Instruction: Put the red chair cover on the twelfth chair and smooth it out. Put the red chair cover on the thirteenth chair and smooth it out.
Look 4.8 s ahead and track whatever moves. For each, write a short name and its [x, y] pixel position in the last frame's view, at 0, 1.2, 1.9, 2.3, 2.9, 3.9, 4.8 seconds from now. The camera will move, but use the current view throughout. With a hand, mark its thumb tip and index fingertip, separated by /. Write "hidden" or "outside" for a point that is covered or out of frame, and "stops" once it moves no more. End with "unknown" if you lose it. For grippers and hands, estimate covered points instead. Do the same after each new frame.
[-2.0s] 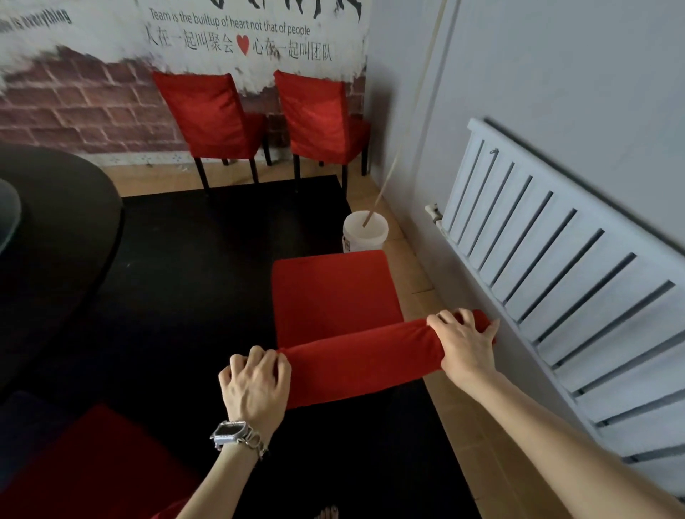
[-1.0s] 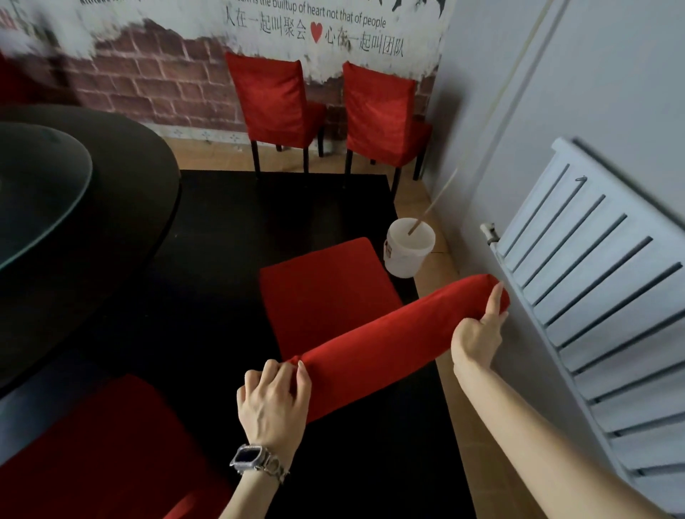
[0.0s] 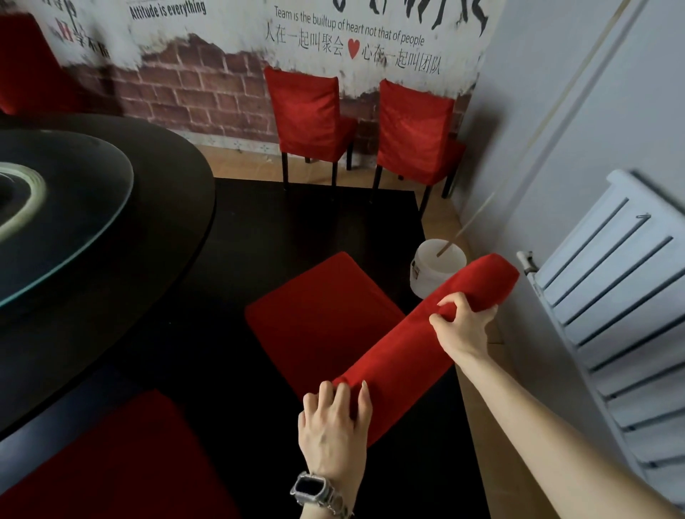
red covered chair: [364, 342] [398, 301] [386, 293] [388, 299] [407, 297] [403, 185] hidden
left hand: [365, 389]/[352, 409] [419, 326]/[412, 335] [412, 304]/[409, 326] [404, 313]/[401, 324] [492, 253]/[473, 248] [472, 173]/[471, 181] [406, 130]/[405, 137]
right hand: [436, 314]/[440, 303] [457, 255]/[441, 253] [448, 250]/[429, 246] [451, 253]/[436, 246] [505, 229]/[496, 235] [492, 178]/[491, 182] [420, 131]/[419, 136]

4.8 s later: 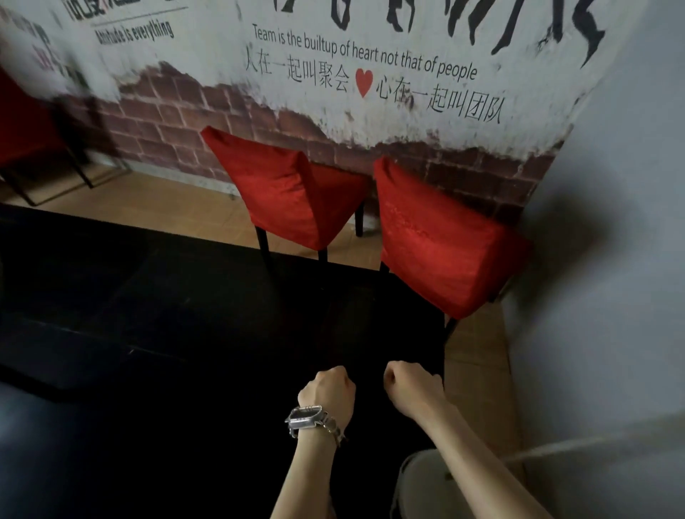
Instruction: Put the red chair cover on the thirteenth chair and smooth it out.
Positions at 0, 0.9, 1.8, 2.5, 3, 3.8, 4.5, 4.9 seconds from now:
red covered chair: [444, 246] [444, 246] [445, 238] [437, 254] [436, 254] [424, 269] [418, 278] [418, 283]
left hand: [347, 372]/[346, 381] [369, 203]/[368, 213] [418, 187]/[421, 179] [408, 171]/[405, 176] [409, 172]/[402, 169] [384, 200]/[374, 206] [380, 223]/[366, 232] [382, 232]/[366, 241]
right hand: [384, 374]/[381, 385] [393, 217]/[394, 228] [439, 202]/[461, 202] [490, 222]/[499, 250] [490, 229]/[487, 255] [497, 263]/[487, 276] [501, 281]/[492, 294] [511, 289]/[501, 302]

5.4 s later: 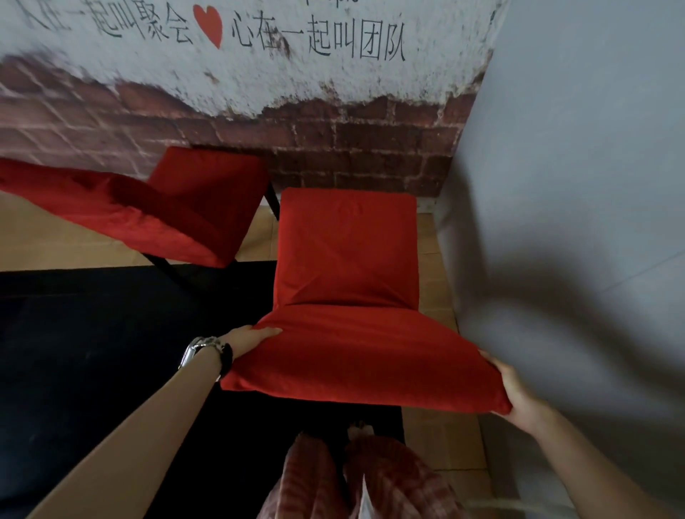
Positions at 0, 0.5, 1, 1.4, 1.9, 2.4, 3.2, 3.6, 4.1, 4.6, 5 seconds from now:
red covered chair: [351, 310] [333, 339] [329, 346] [328, 333] [315, 316] [304, 292] [307, 319] [332, 313] [343, 313] [365, 337] [373, 337]
left hand: [283, 326]/[263, 331] [266, 382]/[251, 387] [266, 394]/[252, 401] [255, 363]/[256, 359] [235, 335]/[238, 330] [262, 358]/[239, 304] [290, 387]/[275, 341] [337, 343]/[292, 362] [376, 347]/[355, 323] [434, 420]/[383, 356] [465, 439]/[399, 369]
right hand: [480, 352]/[465, 362] [461, 348]/[456, 358] [478, 342]/[490, 354] [375, 343]/[412, 388] [343, 321]/[359, 339] [334, 288]/[361, 315] [364, 310]/[398, 315] [393, 291]/[441, 306] [432, 273]/[478, 278] [470, 305]/[494, 292] [482, 302]/[512, 286]

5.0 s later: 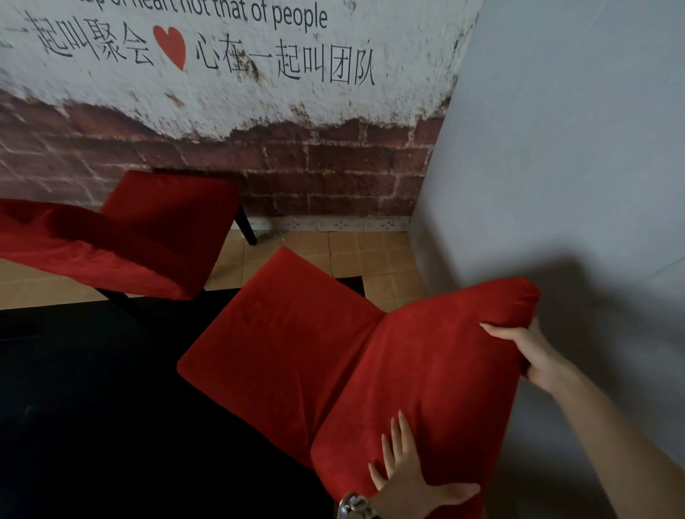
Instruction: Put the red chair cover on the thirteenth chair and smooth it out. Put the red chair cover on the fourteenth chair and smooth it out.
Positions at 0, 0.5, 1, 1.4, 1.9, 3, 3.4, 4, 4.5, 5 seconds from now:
red covered chair: [364, 375] [349, 373] [348, 367] [332, 381] [316, 392] [297, 407] [292, 407] [296, 365] stops
left hand: [477, 490]/[395, 410] [452, 451]/[384, 388] [431, 440]/[375, 383] [426, 451]/[369, 396] [393, 446]/[328, 407] [348, 398]/[292, 390] [340, 399]/[299, 384] [62, 482]/[33, 441] outside outside
right hand: [476, 328]/[502, 308] [441, 305]/[471, 286] [421, 285]/[462, 279] [404, 294]/[431, 279] [343, 292]/[370, 266] [277, 304]/[294, 254] [283, 311]/[297, 265] [143, 405]/[141, 387] [42, 495]/[43, 483] outside

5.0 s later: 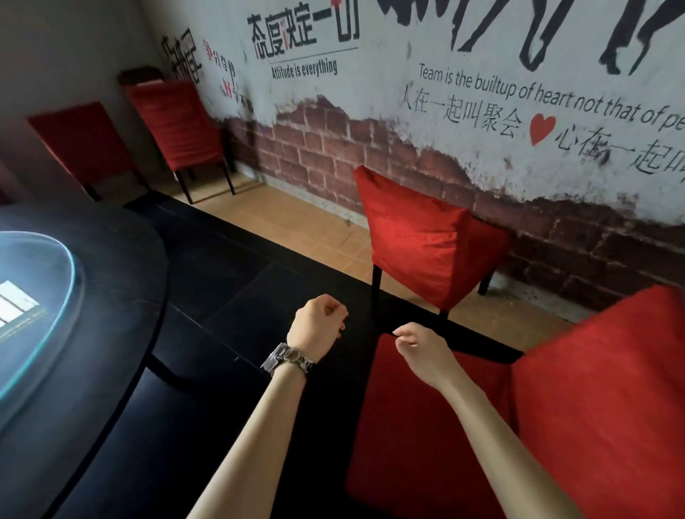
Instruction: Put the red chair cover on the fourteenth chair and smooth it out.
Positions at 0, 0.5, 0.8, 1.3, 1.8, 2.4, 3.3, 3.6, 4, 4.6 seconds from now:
red covered chair: [433, 244] [433, 244] [433, 244] [433, 244] [433, 244] [433, 244] [426, 241] [424, 246] [417, 253] [403, 266]
left hand: [341, 304]/[345, 313] [244, 282]/[248, 289] [223, 260]/[229, 267] [263, 208]/[266, 214] [330, 176]/[329, 178] [368, 152]/[372, 154] [390, 175]/[387, 182] [389, 182]/[377, 187] [380, 190]/[368, 197] [350, 211]/[341, 213]
right hand: [400, 337]/[392, 330] [296, 301]/[290, 302] [279, 284]/[272, 284] [300, 231]/[296, 231] [352, 203]/[350, 204] [380, 195]/[378, 195] [458, 205]/[466, 220] [456, 203]/[463, 233] [455, 215]/[460, 240] [427, 242]/[440, 261]

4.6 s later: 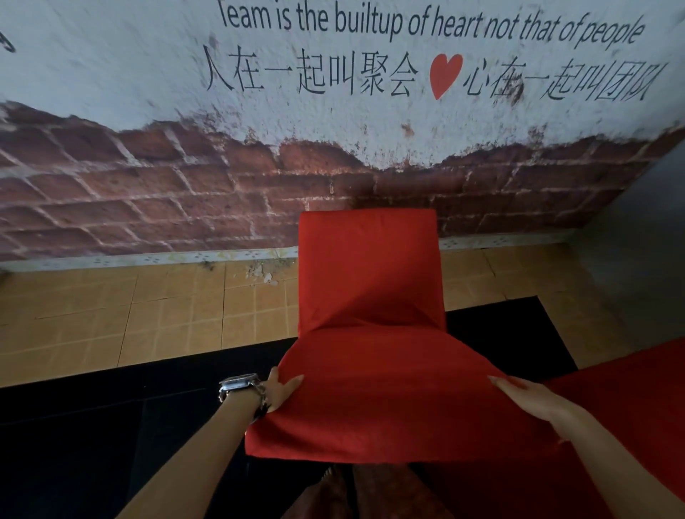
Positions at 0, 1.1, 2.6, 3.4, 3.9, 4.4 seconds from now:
red covered chair: [375, 337] [363, 350] [284, 358] [249, 375] [248, 364] [248, 340]
left hand: [300, 372]/[271, 366] [308, 460]/[295, 475] outside [282, 465]/[246, 441] [328, 437]/[251, 399] [325, 375]/[257, 349]
right hand: [486, 374]/[502, 375] [483, 392]/[485, 383] [297, 324]/[317, 289] [237, 323]/[266, 293] [250, 323]/[300, 279] [257, 273]/[302, 239]

